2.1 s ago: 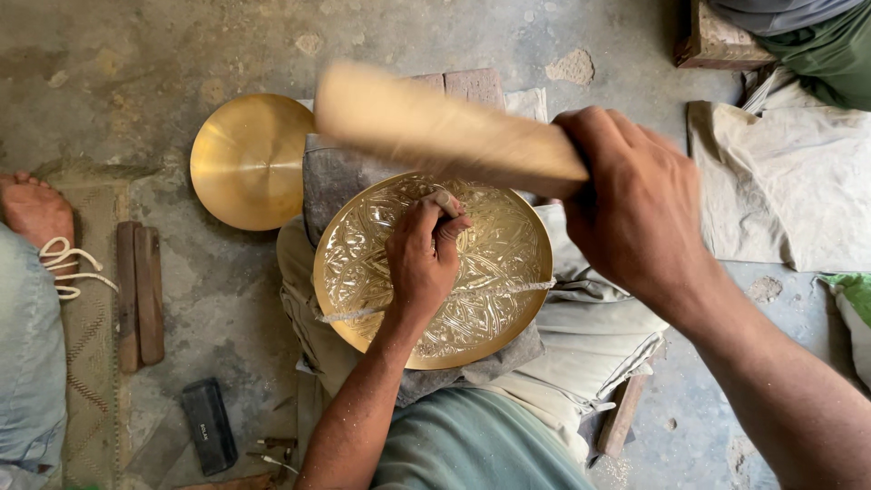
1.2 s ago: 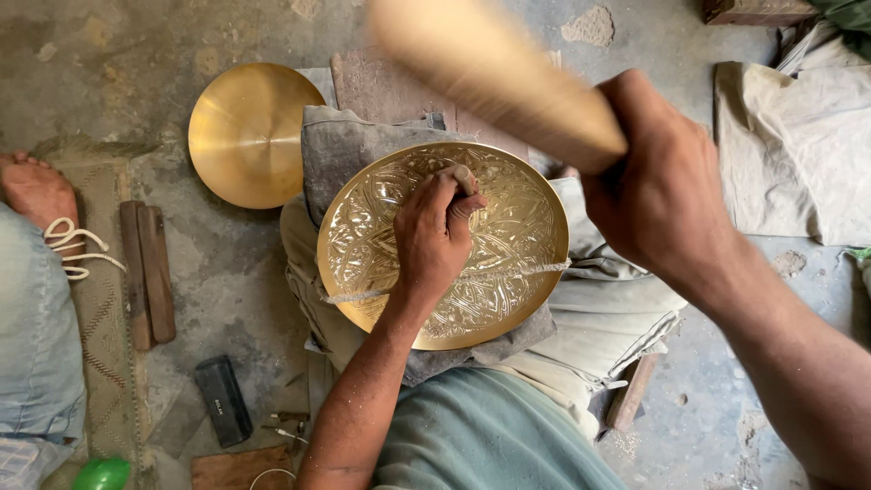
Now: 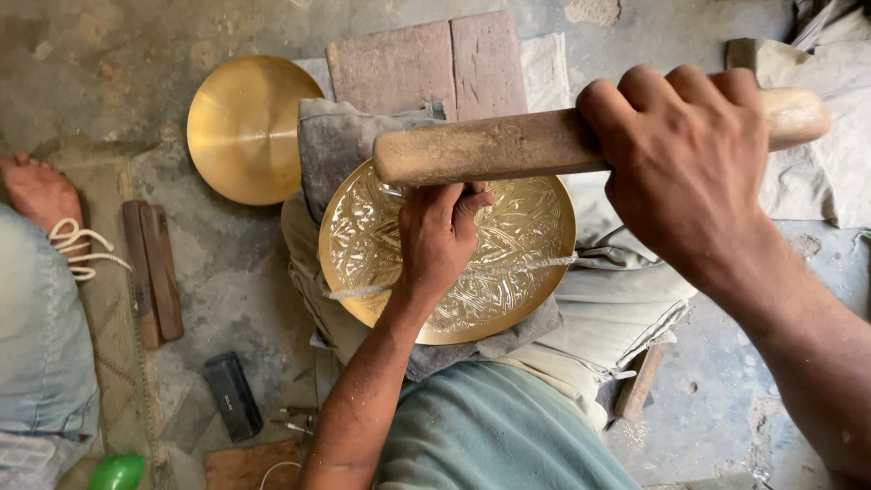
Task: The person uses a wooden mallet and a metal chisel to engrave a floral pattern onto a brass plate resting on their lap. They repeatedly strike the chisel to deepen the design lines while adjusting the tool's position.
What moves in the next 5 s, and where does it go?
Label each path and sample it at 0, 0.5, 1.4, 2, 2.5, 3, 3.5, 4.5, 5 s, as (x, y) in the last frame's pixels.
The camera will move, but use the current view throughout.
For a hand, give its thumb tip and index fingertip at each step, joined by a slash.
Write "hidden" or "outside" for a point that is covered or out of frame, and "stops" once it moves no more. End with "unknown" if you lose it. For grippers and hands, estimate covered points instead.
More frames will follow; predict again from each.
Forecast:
wooden mallet stick: (599, 137) (552, 107) (579, 136) (581, 145) (583, 161) (667, 188) (654, 268) (627, 168) (618, 166)
metal chisel with wooden handle: (474, 191) (471, 181) (478, 191) (480, 198) (482, 202) (219, 247) (365, 235) (479, 192) (479, 196)
left hand: (493, 191)/(478, 186) (493, 187)/(479, 182) (491, 194)/(484, 184) (488, 199)/(491, 189) (488, 203)/(492, 187) (243, 243)/(211, 239) (397, 242)/(381, 233) (496, 199)/(483, 191) (495, 200)/(484, 191)
right hand: (603, 125)/(605, 110) (595, 134)/(591, 109) (595, 134)/(593, 107) (604, 139)/(589, 110) (608, 155)/(599, 130) (636, 228)/(673, 213) (614, 298)/(636, 291) (631, 160)/(624, 148) (632, 155)/(620, 134)

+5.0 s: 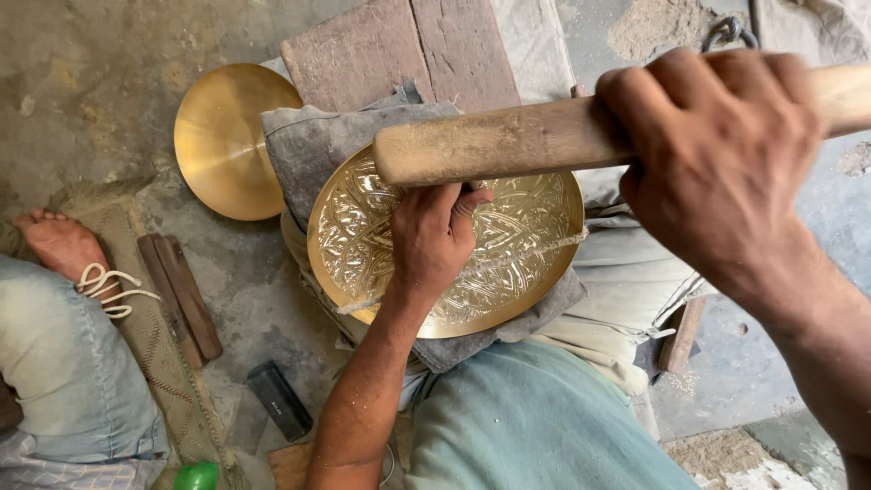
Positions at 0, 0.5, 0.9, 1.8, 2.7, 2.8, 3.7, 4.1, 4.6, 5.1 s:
wooden mallet stick: (626, 129) (624, 133) (583, 124) (685, 166) (582, 332) stops
metal chisel with wooden handle: (471, 188) (473, 190) (476, 181) (239, 308) hidden hidden hidden (292, 328) (334, 313) (271, 338)
engraved brass plate: (446, 234) (446, 234) (446, 234) (446, 234) (450, 261) (446, 276) (442, 264) (439, 253) (433, 246) (448, 229)
white cord: (463, 271) (463, 271) (463, 271) (463, 271) (477, 301) (470, 306) (452, 279) (454, 282) (461, 270) (466, 263)
left hand: (489, 189)/(476, 181) (489, 192)/(481, 183) (490, 192)/(478, 176) (263, 286)/(228, 295) (362, 381)/(347, 367) (362, 361)/(350, 348) (348, 300)/(350, 304) (291, 315)/(289, 304) (336, 292)/(331, 279) (267, 333)/(259, 323)
right hand: (640, 115)/(622, 93) (634, 116)/(626, 97) (622, 121)/(622, 103) (659, 213)/(693, 188) (575, 280)/(590, 263) (577, 267)/(604, 241) (570, 216)/(587, 153) (582, 230)/(597, 205) (582, 217)/(598, 180) (603, 283)/(612, 255)

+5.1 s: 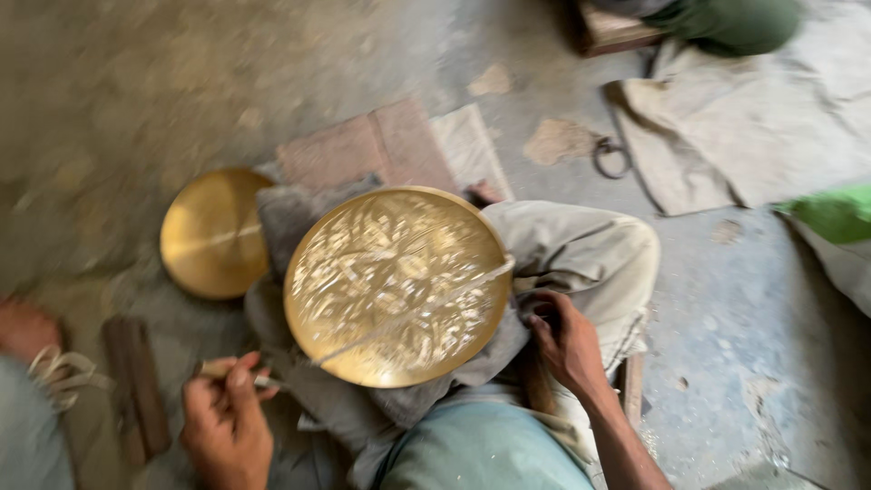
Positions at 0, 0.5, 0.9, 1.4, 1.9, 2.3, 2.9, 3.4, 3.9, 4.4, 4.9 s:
wooden mallet stick: (540, 381) (541, 369) (595, 302) (609, 205) (554, 221) (554, 213) (562, 209) (550, 202) (552, 191) (555, 205) (521, 113)
metal chisel with wooden handle: (238, 374) (290, 282) (378, 190) (425, 186) (428, 187) (422, 183) (397, 185) (400, 183) (410, 181) (363, 184) (315, 203)
left hand: (236, 367)/(228, 361) (314, 280)/(291, 266) (403, 200)/(386, 170) (407, 193)/(422, 168) (408, 193)/(426, 173) (402, 192)/(417, 175) (392, 194)/(395, 169) (387, 193)/(408, 169) (389, 190)/(405, 164) (367, 187)/(355, 172) (338, 192)/(320, 193)
right hand: (534, 317)/(539, 295) (525, 339)/(518, 288) (571, 304)/(597, 275) (557, 236)/(581, 204) (564, 228)/(559, 197) (549, 212)/(547, 175) (551, 221)/(559, 187) (557, 188)/(546, 157) (554, 199)/(540, 168) (566, 211)/(542, 171) (501, 134)/(473, 90)

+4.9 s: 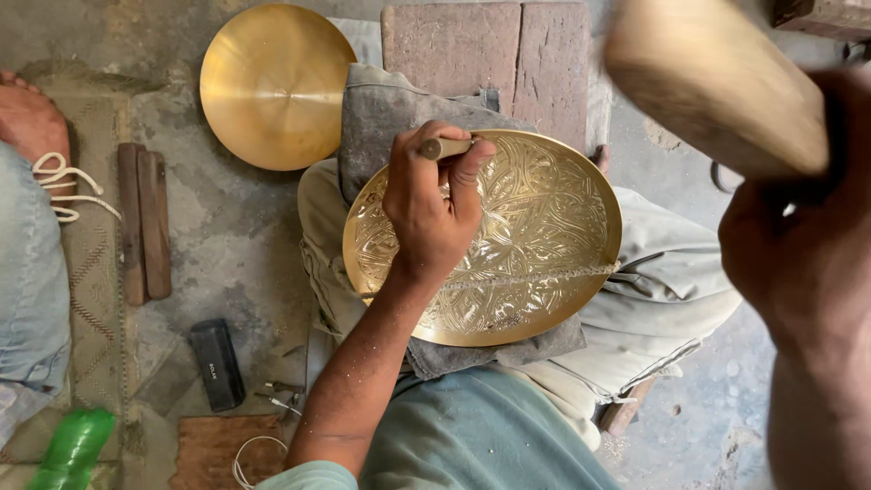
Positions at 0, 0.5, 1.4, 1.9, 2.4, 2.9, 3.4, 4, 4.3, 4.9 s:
wooden mallet stick: (776, 122) (687, 50) (704, 58) (744, 23) (638, 39) (663, 42) (781, 108) (793, 104) (783, 141) (822, 126)
metal chisel with wooden handle: (449, 147) (452, 139) (458, 125) (438, 114) (450, 120) (461, 126) (430, 157) (589, 149) (591, 151) (600, 150)
left hand: (486, 143)/(462, 136) (470, 143)/(463, 130) (484, 124)/(468, 109) (469, 117)/(433, 86) (463, 129)/(449, 126) (478, 124)/(455, 112) (466, 155)/(441, 146) (561, 155)/(591, 129) (564, 149)/(615, 128) (569, 148)/(605, 130)
right hand: (773, 162)/(805, 87) (738, 22)/outside (773, 66)/outside (795, 88)/outside (722, 64)/outside (744, 58)/outside (797, 185)/(797, 102) (830, 207)/(836, 155) (825, 179)/(824, 134) (828, 178)/(827, 136)

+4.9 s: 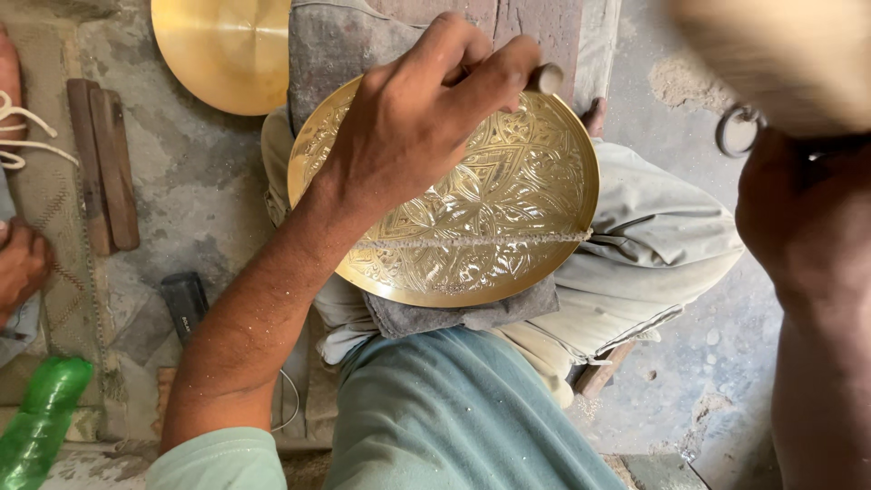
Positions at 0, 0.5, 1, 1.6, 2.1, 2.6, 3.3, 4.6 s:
wooden mallet stick: (796, 61) (736, 70) (789, 69) (839, 12) outside outside outside hidden
metal chisel with wooden handle: (528, 82) (506, 73) (499, 78) (499, 46) (492, 53) (480, 45) (460, 60) (438, 59)
left hand: (497, 80)/(528, 54) (489, 79)/(518, 46) (474, 81)/(501, 56) (470, 66)/(502, 7) (480, 68)/(493, 26) (465, 67)/(477, 29) (467, 74)/(463, 30) (460, 69)/(445, 36)
right hand: (796, 127)/(799, 73) (793, 122)/(798, 71) (776, 139)/(800, 84) (809, 50)/outside outside outside (818, 33)/outside unknown

